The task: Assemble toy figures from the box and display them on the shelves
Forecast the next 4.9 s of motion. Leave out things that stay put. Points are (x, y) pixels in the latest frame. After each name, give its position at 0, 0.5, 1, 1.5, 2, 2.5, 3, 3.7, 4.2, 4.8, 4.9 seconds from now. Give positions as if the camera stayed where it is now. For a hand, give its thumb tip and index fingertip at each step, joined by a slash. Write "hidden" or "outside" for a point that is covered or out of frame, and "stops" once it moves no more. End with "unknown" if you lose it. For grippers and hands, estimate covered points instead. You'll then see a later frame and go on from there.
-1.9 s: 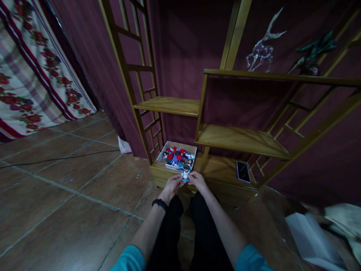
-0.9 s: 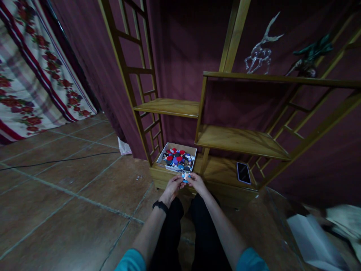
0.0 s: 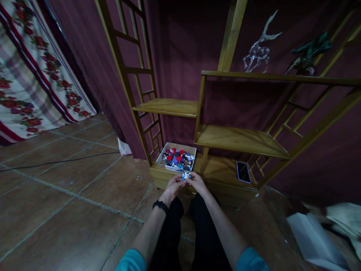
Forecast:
small toy figure on a blue base: (186, 176) (187, 175) (191, 175) (213, 149) (208, 130) (203, 129) stops
right hand: (186, 179)/(186, 176) (187, 177)/(187, 176) (189, 176)/(190, 175) (214, 152)/(215, 149) (207, 129)/(209, 129) (201, 130)/(203, 130) (201, 131)/(204, 130) (201, 134)/(202, 130) unknown

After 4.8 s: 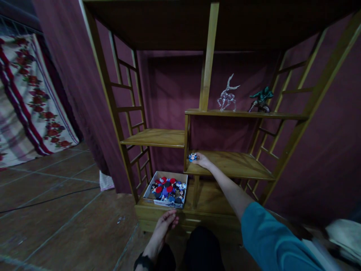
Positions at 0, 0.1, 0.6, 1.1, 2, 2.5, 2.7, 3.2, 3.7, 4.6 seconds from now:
round blue toy base: hidden hidden hidden hidden (171, 199) (171, 199) (171, 199) hidden hidden (161, 188)
left hand: (176, 215)/(176, 212) (176, 215)/(176, 212) (176, 215)/(176, 213) (176, 215)/(176, 213) (172, 215)/(172, 212) (156, 203)/(154, 201) (152, 191)/(150, 188) (151, 188)/(150, 185) (156, 188)/(155, 185) (160, 187)/(160, 184)
right hand: (192, 163)/(192, 156) (192, 162)/(192, 156) (192, 162)/(192, 157) (193, 162)/(193, 156) (196, 177)/(192, 175) (178, 194)/(176, 194) (174, 190)/(172, 190) (171, 199)/(168, 198) (173, 198)/(172, 195) (170, 184)/(168, 185)

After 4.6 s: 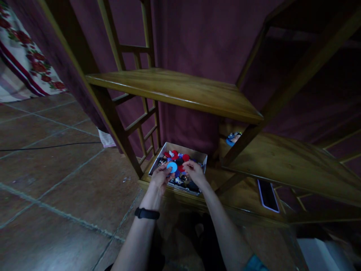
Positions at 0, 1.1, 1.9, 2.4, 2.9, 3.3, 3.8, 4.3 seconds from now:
round blue toy base: (172, 167) (159, 164) (176, 169) (179, 167) (180, 165) (181, 166) stops
left hand: (172, 169)/(171, 164) (157, 166)/(156, 162) (176, 170)/(174, 166) (180, 168)/(178, 164) (182, 167)/(181, 164) (184, 169)/(182, 165) stops
right hand: (185, 166)/(183, 166) (195, 179)/(191, 181) (187, 168)/(186, 161) (187, 166)/(187, 160) (186, 166)/(186, 163) stops

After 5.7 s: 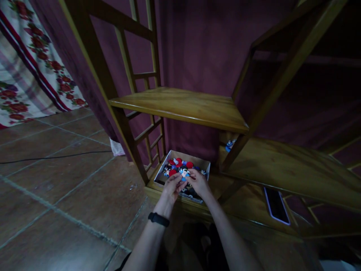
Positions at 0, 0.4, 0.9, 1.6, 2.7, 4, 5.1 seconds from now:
round blue toy base: (184, 178) (185, 178) (184, 178) (185, 171) (186, 177) (186, 177) (184, 174)
left hand: (184, 176)/(182, 175) (185, 177)/(182, 173) (183, 177)/(181, 174) (184, 176)/(181, 171) (184, 176)/(182, 174) (184, 174)/(181, 173) (182, 172)/(180, 167)

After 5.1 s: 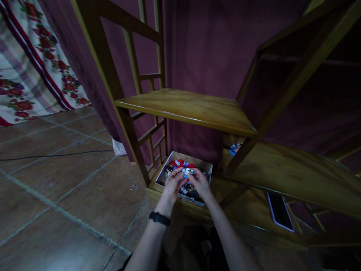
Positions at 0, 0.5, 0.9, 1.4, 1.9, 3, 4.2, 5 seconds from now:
round blue toy base: (186, 175) (185, 176) (185, 177) (187, 177) (185, 172) (186, 175) (193, 195) (201, 235)
small white and blue toy figure: (188, 172) (183, 171) (184, 171) (188, 172) (190, 173) (186, 169) (195, 189) (206, 235)
left hand: (184, 174)/(183, 169) (182, 175)/(182, 173) (183, 174)/(181, 173) (184, 176)/(181, 171) (185, 177)/(183, 170) (183, 173)/(181, 171) (196, 200)/(193, 190) (200, 253)/(202, 233)
right hand: (189, 176)/(188, 171) (189, 175)/(189, 173) (190, 176)/(190, 175) (189, 177)/(190, 173) (186, 180)/(189, 169) (191, 174)/(190, 172) (199, 195)/(197, 189) (202, 244)/(200, 224)

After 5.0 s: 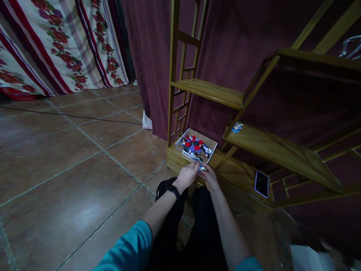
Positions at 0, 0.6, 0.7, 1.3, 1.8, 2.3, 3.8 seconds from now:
small white and blue toy figure: (203, 168) (202, 170) (202, 171) (196, 163) (197, 163) (197, 165) (199, 162)
left hand: (198, 173)/(201, 166) (196, 173)/(201, 166) (197, 173)/(201, 167) (199, 171)/(197, 167) (200, 170)/(196, 167) (200, 172)/(197, 169) (197, 164)/(197, 170)

